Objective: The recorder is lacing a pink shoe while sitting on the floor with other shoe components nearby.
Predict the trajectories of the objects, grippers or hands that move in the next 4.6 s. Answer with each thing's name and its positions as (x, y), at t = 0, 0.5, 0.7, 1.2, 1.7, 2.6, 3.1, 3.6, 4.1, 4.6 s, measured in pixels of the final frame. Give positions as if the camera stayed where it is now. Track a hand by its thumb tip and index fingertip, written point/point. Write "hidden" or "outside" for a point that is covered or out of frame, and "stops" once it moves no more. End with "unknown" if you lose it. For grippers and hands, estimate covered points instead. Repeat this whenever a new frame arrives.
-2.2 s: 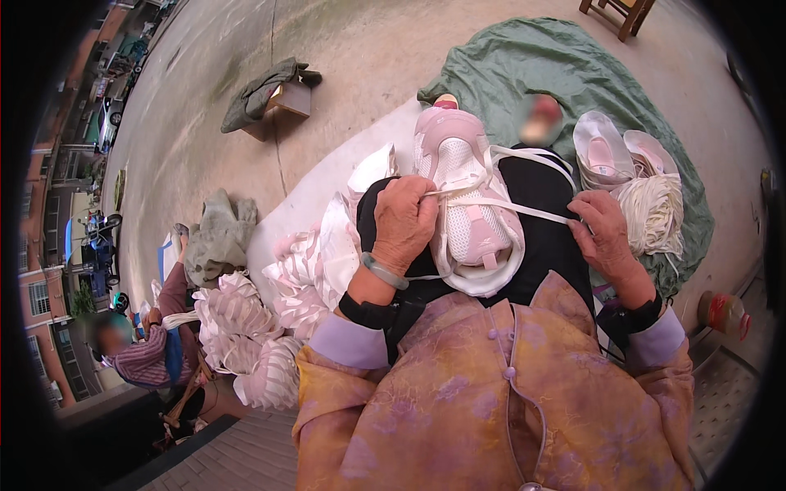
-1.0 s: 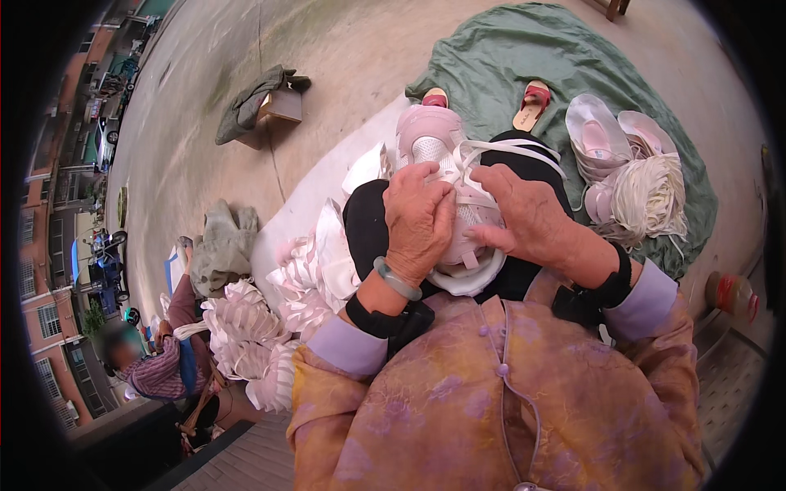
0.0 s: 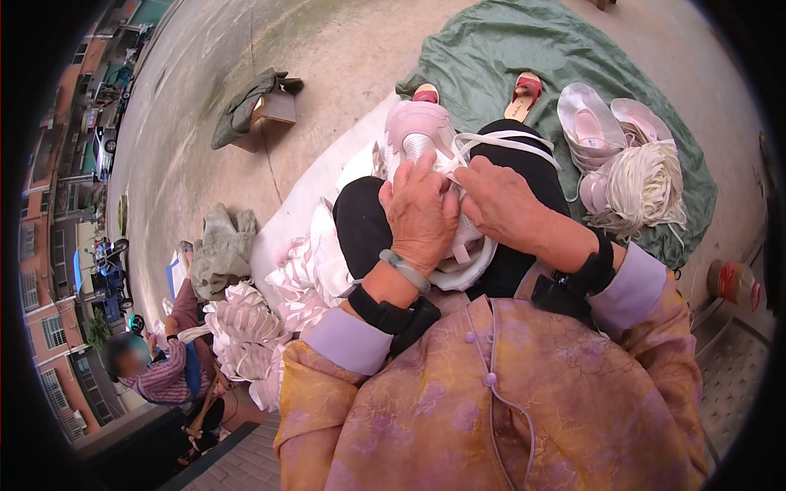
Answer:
white flat shoelace: (452, 167) (451, 179) (442, 186) (427, 192) (432, 192) stops
left hand: (449, 194)/(444, 186) (436, 200)/(433, 196) (343, 269)/(341, 271) (332, 300)/(329, 303) (401, 205)/(409, 187) (420, 209)/(428, 184) (418, 207)/(408, 192) (418, 226)/(410, 231) (416, 234)/(411, 237) (428, 246)/(418, 251)
right hand: (466, 199)/(465, 182) (467, 192)/(464, 159) (478, 196)/(475, 151) (458, 194)/(468, 135) (467, 183)/(460, 177) (447, 175)/(463, 183) (455, 180)/(464, 184) (453, 167)/(454, 170) (451, 172)/(454, 177) (456, 180)/(465, 172)

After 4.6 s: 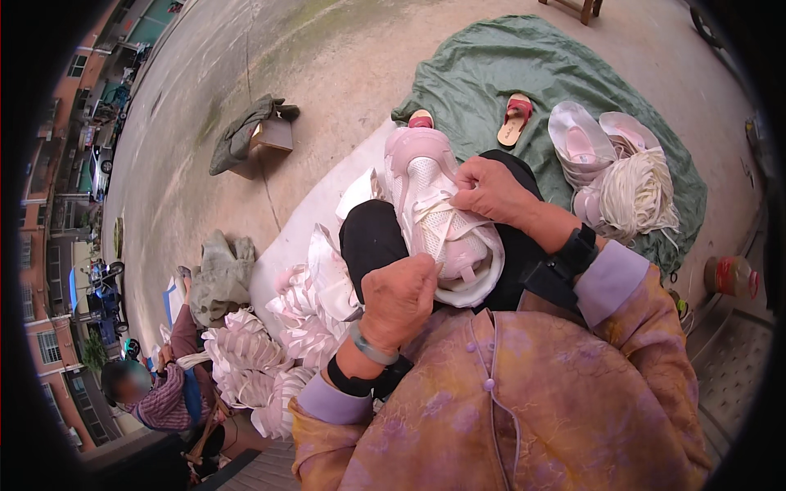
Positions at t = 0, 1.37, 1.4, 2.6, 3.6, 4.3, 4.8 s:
left hand: (435, 268)/(426, 274) (418, 223)/(412, 221) (419, 222)/(412, 221) (424, 298)/(422, 299) (427, 226)/(425, 220) (424, 237)/(416, 227) (421, 248)/(414, 236)
right hand: (457, 204)/(465, 196) (457, 217)/(452, 197) (458, 218)/(453, 196) (459, 222)/(450, 202) (465, 241)/(459, 216) (484, 221)/(496, 214) (456, 230)/(464, 223)

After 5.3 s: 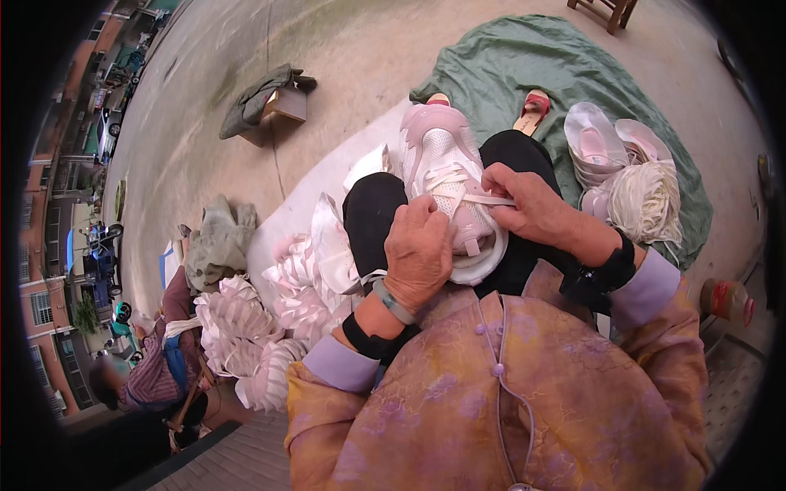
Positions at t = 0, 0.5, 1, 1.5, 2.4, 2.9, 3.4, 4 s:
left hand: (453, 227)/(442, 216) (398, 208)/(395, 210) (297, 262)/(299, 257) (274, 269)/(284, 283) (376, 184)/(395, 178) (391, 201)/(410, 198) (384, 198)/(389, 189) (399, 192)/(418, 198)
right hand: (490, 206)/(492, 190) (549, 180)/(544, 173) (663, 179)/(661, 170) (602, 200)/(602, 212) (489, 181)/(486, 183) (487, 177)/(486, 181) (481, 188)/(492, 186) (446, 238)/(454, 220)

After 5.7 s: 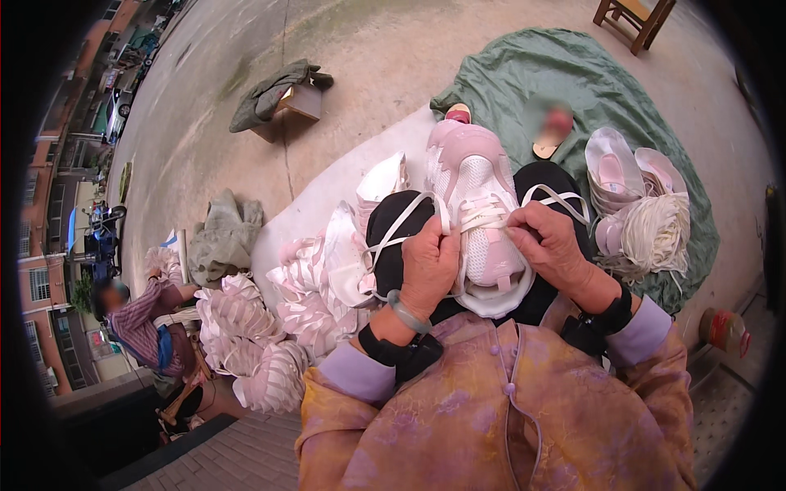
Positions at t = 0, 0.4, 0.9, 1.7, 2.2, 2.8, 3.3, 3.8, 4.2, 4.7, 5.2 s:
white flat shoelace: (481, 216) (473, 215) (464, 217) (461, 215) (495, 229) (498, 220) (484, 217) (486, 215) (484, 215) (488, 215) (489, 208)
left hand: (455, 229)/(455, 233) (471, 261)/(450, 226) (461, 253)/(457, 227) (449, 247)/(451, 232) (490, 246)/(488, 225) (472, 235)/(472, 235) (459, 249)/(459, 243) (472, 249)/(471, 240) (473, 239)/(473, 234) (479, 239)/(478, 232) (481, 238)/(480, 230)
right hand: (512, 233)/(515, 226) (492, 236)/(493, 231) (474, 237)/(476, 233) (471, 245)/(474, 238) (563, 261)/(566, 255) (532, 260)/(535, 244) (501, 261)/(513, 238) (504, 256)/(507, 232) (500, 244)/(501, 228) (501, 245)/(499, 238) (502, 241)/(498, 235)

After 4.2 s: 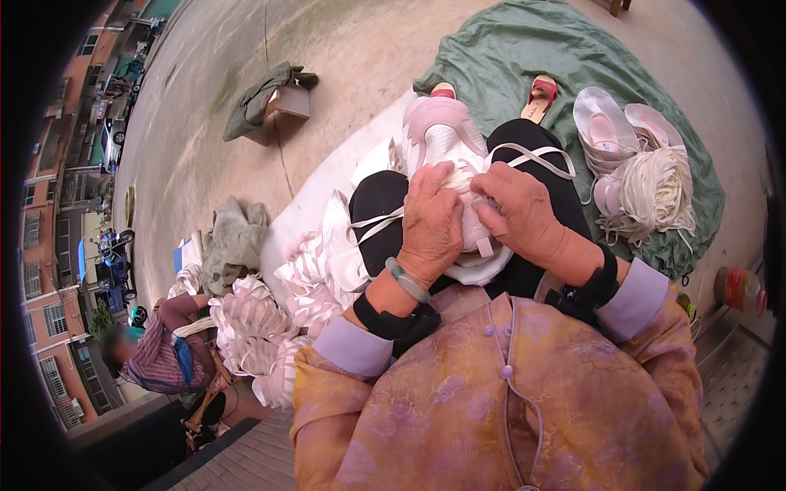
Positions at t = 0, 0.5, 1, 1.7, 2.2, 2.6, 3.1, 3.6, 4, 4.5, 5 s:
white flat shoelace: (463, 179) (467, 179) (468, 173) (463, 187) (460, 187) (457, 186) (464, 187) (477, 190) (476, 189) (466, 191) (476, 190)
left hand: (456, 205)/(455, 200) (463, 205)/(460, 198) (464, 204)/(463, 196) (424, 197)/(416, 183) (424, 189)/(422, 188) (345, 188)/(347, 173) (427, 207)/(427, 202) (456, 199)/(456, 190) (458, 198)/(458, 193) (464, 219)/(465, 212) (464, 203)/(464, 196)
right hand: (483, 206)/(481, 190) (484, 208)/(481, 201) (486, 204)/(481, 199) (554, 190)/(554, 184) (509, 207)/(501, 193) (545, 185)/(537, 180) (719, 201)/(719, 196) (501, 235)/(499, 187) (498, 185)/(488, 166) (513, 200)/(505, 191) (509, 192)/(504, 177)

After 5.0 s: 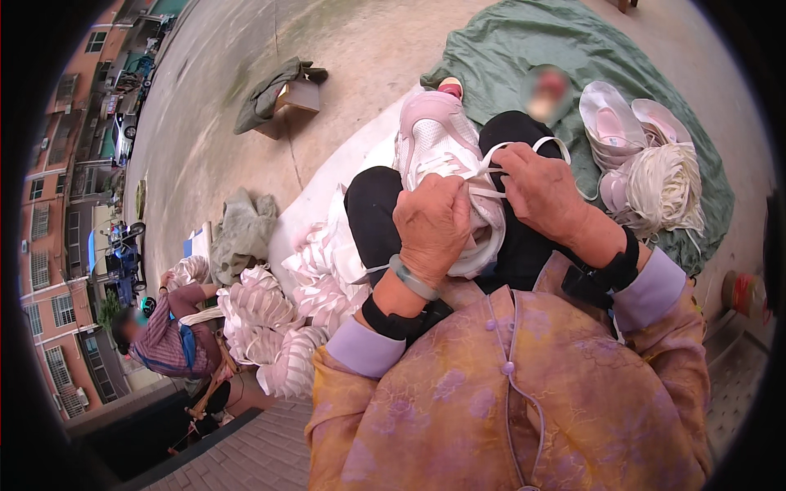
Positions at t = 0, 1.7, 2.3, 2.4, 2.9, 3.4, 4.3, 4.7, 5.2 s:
white flat shoelace: (474, 178) (478, 185) (479, 174) (481, 173) (486, 159) (462, 180) (457, 176) (462, 177) (445, 179)
left hand: (461, 191)/(462, 184) (465, 189)/(465, 183) (466, 186)/(466, 182) (468, 185)/(466, 180) (474, 180)/(471, 179) (348, 247)/(348, 249) (440, 201)/(429, 201) (472, 240)/(459, 242) (434, 213)/(429, 204)
right hand: (507, 181)/(502, 166) (479, 170)/(485, 170) (485, 205)/(486, 180) (486, 204)/(487, 181) (490, 198)/(483, 174) (503, 195)/(507, 149) (489, 192)/(489, 170) (490, 194)/(488, 171) (461, 183)/(451, 173)

